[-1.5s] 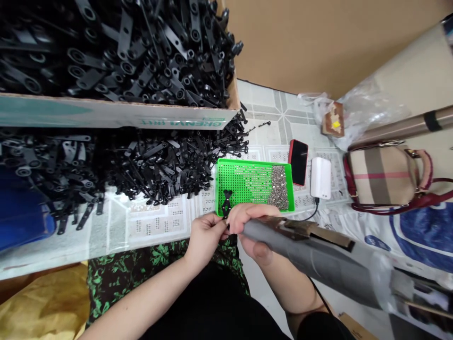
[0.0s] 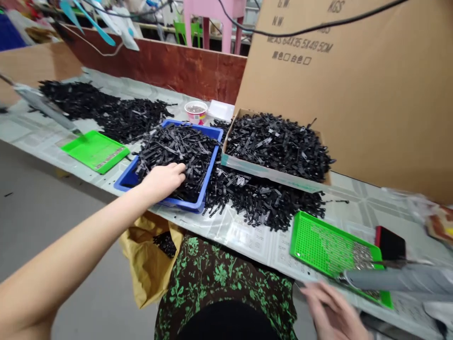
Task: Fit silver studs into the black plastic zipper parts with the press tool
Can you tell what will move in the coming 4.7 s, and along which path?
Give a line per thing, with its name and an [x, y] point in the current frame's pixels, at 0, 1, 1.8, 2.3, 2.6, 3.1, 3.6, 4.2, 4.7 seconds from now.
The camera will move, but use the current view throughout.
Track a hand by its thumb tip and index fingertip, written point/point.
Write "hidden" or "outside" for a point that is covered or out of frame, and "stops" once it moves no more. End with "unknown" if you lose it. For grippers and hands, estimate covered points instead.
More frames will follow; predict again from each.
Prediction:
black plastic link assembly: hidden [233, 234] [243, 237] [247, 236] [254, 237] [256, 241] [269, 243] [261, 223] [277, 240]
left hand: [177, 178]/[178, 184] [236, 232]/[236, 231] [248, 233]/[244, 236] [251, 231]/[247, 235] [258, 239]/[256, 246] [260, 244]/[254, 251] [279, 255]/[268, 254] [272, 231]/[268, 226] [286, 249]/[280, 239]
right hand: [309, 293]/[317, 281] [242, 244]/[233, 235] [259, 216]/[260, 213] [257, 220]/[255, 221] [260, 233]/[258, 231] [262, 236]/[257, 240] [307, 157]/[295, 155] [266, 225]/[260, 227] [285, 238]/[275, 229]

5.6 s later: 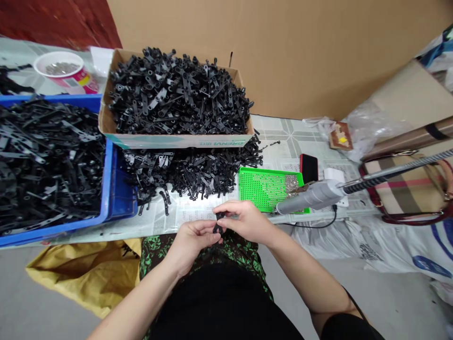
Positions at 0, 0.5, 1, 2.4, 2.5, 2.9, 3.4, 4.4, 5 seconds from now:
gray electric screwdriver: [311, 197] [311, 197] [317, 161] [333, 179] [325, 181] [313, 185] [311, 176] [308, 162] [312, 177]
black plastic link assembly: [218, 227] [228, 225] [250, 213] [250, 212] [250, 212] [249, 211] [249, 210] [244, 207] [242, 204]
left hand: [225, 236]/[223, 223] [234, 221]/[233, 224] [257, 210]/[252, 214] [255, 208]/[253, 216] [255, 208]/[252, 216] [253, 208]/[251, 216] [256, 207]/[251, 216] [248, 206]/[244, 209] [246, 201]/[243, 207]
right hand: [219, 219]/[211, 212] [290, 213]/[292, 214] [295, 165]/[289, 162] [311, 182]/[299, 173] [305, 188]/[292, 177] [288, 194]/[280, 181] unknown

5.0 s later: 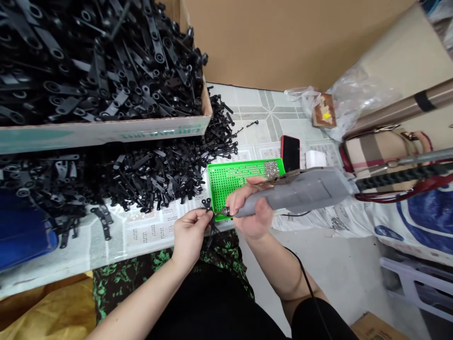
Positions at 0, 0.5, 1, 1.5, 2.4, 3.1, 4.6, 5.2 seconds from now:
gray electric screwdriver: [297, 192] [280, 201] [272, 229] [298, 149] [296, 152] [286, 151] [284, 228] [294, 149]
black plastic link assembly: [209, 214] [208, 215] [209, 215] [222, 231] [223, 223] stops
left hand: [213, 210]/[211, 217] [212, 211]/[210, 217] [211, 213]/[210, 217] [230, 223]/[224, 231] [229, 222]/[223, 230] [228, 224]/[226, 231] [223, 224]/[221, 235] [229, 232]/[224, 230]
right hand: [264, 199]/[252, 183] [250, 207]/[242, 187] [228, 232]/[225, 205] [263, 148]/[259, 143] [261, 154]/[256, 150] [247, 148]/[252, 153] [237, 233]/[242, 213] [256, 149]/[261, 142]

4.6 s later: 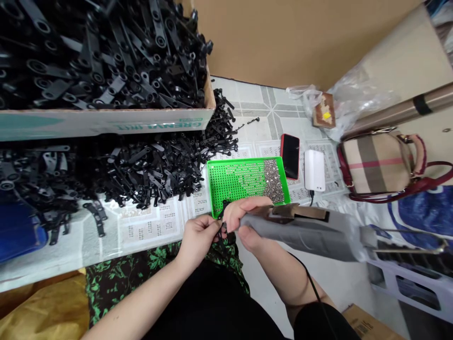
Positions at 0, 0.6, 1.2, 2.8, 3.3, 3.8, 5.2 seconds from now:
gray electric screwdriver: [304, 230] [295, 148] [343, 174] [276, 231] [288, 218] [300, 207] [300, 207]
black plastic link assembly: [224, 219] [223, 218] [223, 213] [195, 242] hidden hidden hidden
left hand: [223, 222]/[220, 233] [229, 230]/[223, 227] [229, 222]/[225, 229] [188, 259]/[195, 262] unknown
right hand: [240, 232]/[245, 211] [260, 145]/[265, 139] [282, 172]/[282, 159] [265, 236]/[272, 206] unknown

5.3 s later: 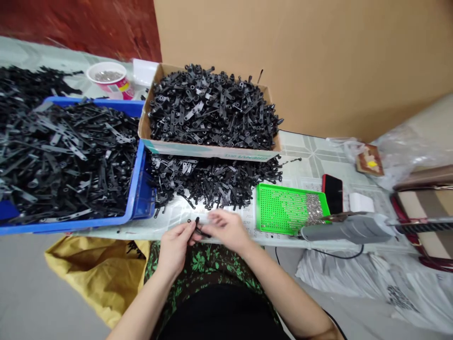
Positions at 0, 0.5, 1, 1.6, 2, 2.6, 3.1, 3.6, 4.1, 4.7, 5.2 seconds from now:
gray electric screwdriver: [350, 230] [350, 230] [350, 230] [350, 230] [350, 230] [350, 230] [350, 230] [350, 230] [342, 184] [325, 179] [373, 205]
black plastic link assembly: [197, 229] [214, 227] [213, 222] [222, 224] [217, 222] [223, 215] [229, 222] [253, 229] [271, 232] stops
left hand: [198, 221]/[199, 228] [218, 222]/[217, 233] [221, 226]/[219, 232] [228, 228]/[226, 224] [225, 221]/[222, 217] [229, 219]/[225, 208] [238, 235]/[236, 222] [259, 232]/[257, 235] [278, 232]/[272, 235] [279, 231]/[272, 235] [277, 228]/[272, 239]
right hand: [203, 218]/[206, 216] [219, 207]/[214, 193] [212, 220]/[210, 210] [238, 122]/[230, 118] [233, 120]/[227, 129] [226, 210]/[221, 204] [228, 215]/[223, 208] [375, 253]/[411, 233] [328, 184]/[313, 176] [314, 179]/[301, 171] [354, 206]/[326, 191]

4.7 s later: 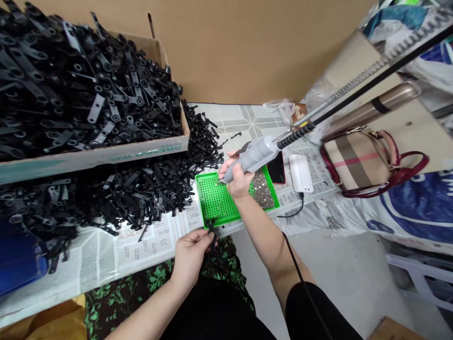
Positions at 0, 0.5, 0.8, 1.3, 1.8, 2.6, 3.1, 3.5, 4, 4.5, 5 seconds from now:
gray electric screwdriver: [252, 158] [290, 181] [282, 215] [277, 221] [267, 194] [256, 165] [274, 161] [269, 164] [257, 159] [277, 195] [269, 212]
black plastic link assembly: [211, 232] [212, 232] [211, 231] [212, 231] [211, 231] [198, 223] stops
left hand: [218, 231]/[214, 236] [217, 228]/[215, 241] [216, 229]/[215, 242] [214, 230]/[213, 241] [214, 232]/[213, 242] [204, 223]/[200, 227] [204, 222]/[203, 228] stops
right hand: [235, 164]/[228, 155] [268, 192]/[245, 177] [257, 233]/[239, 206] [248, 237]/[233, 208] unknown

